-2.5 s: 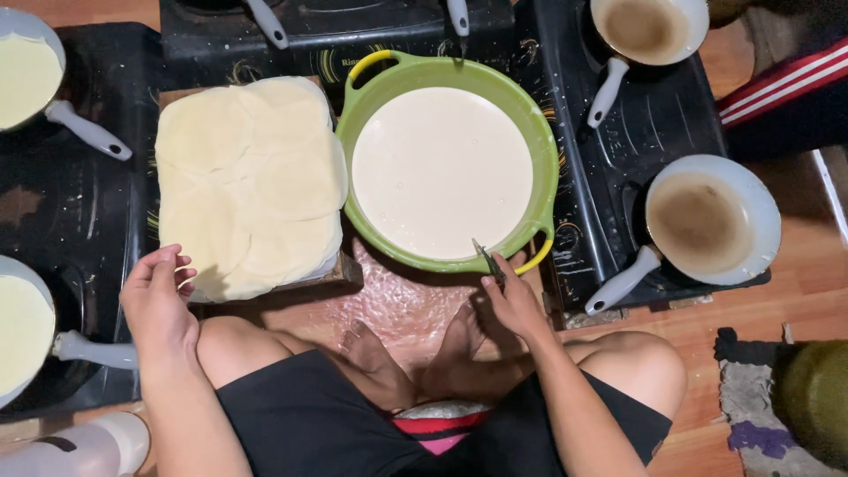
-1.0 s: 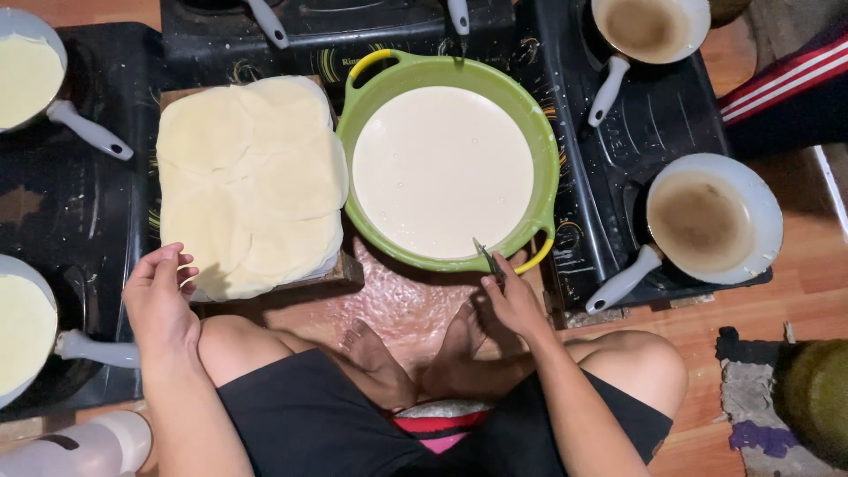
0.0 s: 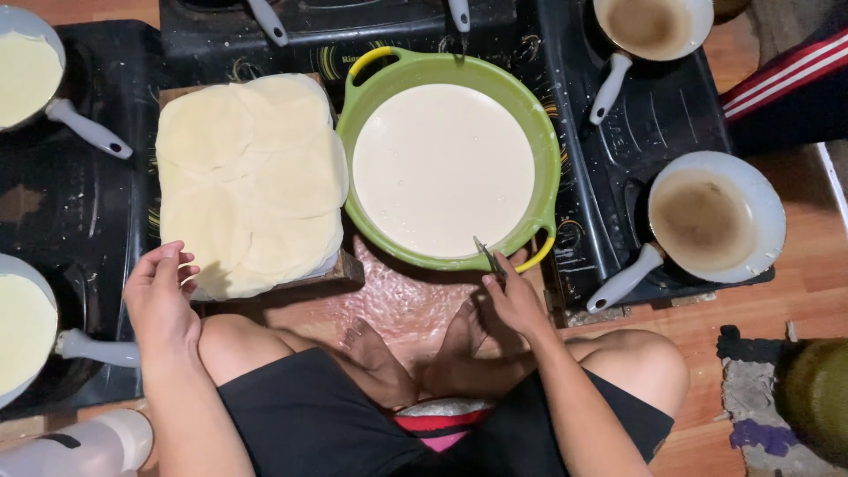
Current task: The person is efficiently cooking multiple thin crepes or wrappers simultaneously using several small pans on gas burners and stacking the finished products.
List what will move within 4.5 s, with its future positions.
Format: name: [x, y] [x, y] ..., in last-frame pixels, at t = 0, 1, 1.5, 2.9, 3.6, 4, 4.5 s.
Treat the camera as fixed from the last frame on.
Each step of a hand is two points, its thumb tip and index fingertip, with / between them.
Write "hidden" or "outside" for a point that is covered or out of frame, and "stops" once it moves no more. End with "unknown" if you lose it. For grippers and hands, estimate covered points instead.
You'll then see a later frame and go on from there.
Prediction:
right hand: [489, 281]/[498, 254] [490, 279]/[498, 253] [490, 280]/[498, 254] [500, 268]/[503, 242] stops

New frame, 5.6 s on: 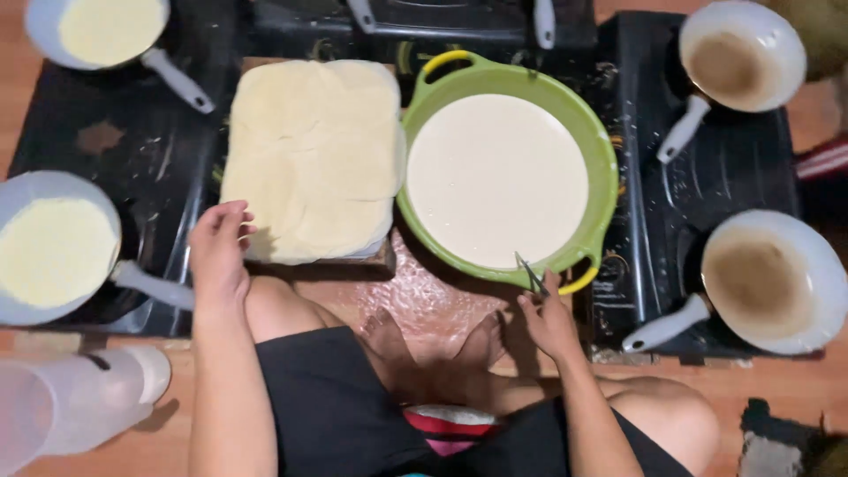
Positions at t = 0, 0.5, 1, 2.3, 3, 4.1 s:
grey frying pan: [50, 248] [50, 248] [22, 245] [385, 121] [360, 94] [156, 86]
thin pale crepe: [54, 252] [54, 252] [30, 252] [382, 134] [353, 104] hidden
left hand: [239, 209]/[242, 205] [113, 268]/[89, 263] [126, 282]/[155, 273] [374, 331]/[378, 310] [213, 270]/[211, 259] [255, 240]/[259, 229]
right hand: [522, 299]/[547, 271] [503, 314]/[534, 283] unknown

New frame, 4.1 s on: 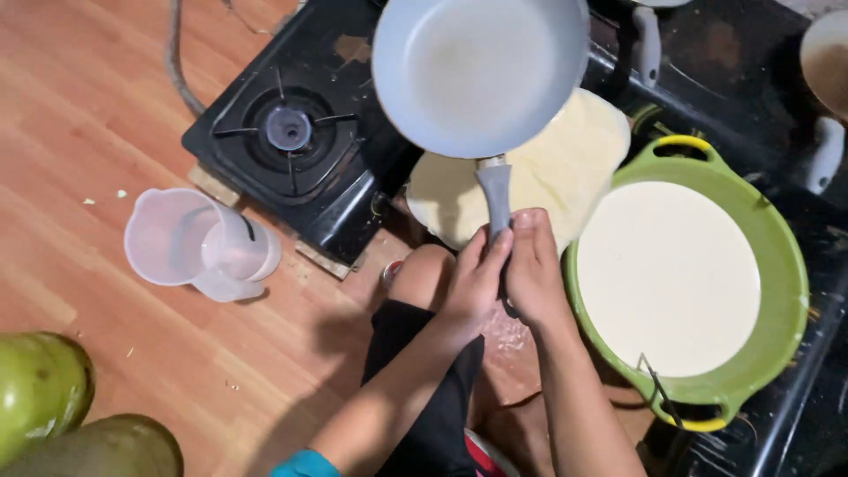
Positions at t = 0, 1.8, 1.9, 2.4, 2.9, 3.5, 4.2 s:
grey frying pan: [480, 66] [261, 121] stops
grey frying pan: hidden outside outside [600, 13] [526, 76] outside outside
thin pale crepe: hidden outside outside [600, 23] hidden hidden hidden
left hand: [495, 250]/[491, 236] [436, 273]/[438, 263] [442, 263]/[443, 256] [444, 269]/[443, 261] [441, 279]/[442, 268] [438, 260]/[438, 255] [460, 255]/[463, 244]
right hand: [530, 215]/[505, 228] [468, 39]/[451, 37] [487, 56]/[470, 54] [612, 160]/[593, 149] [567, 238]/[580, 202] [485, 49]/[471, 49] [457, 78]/[469, 62]

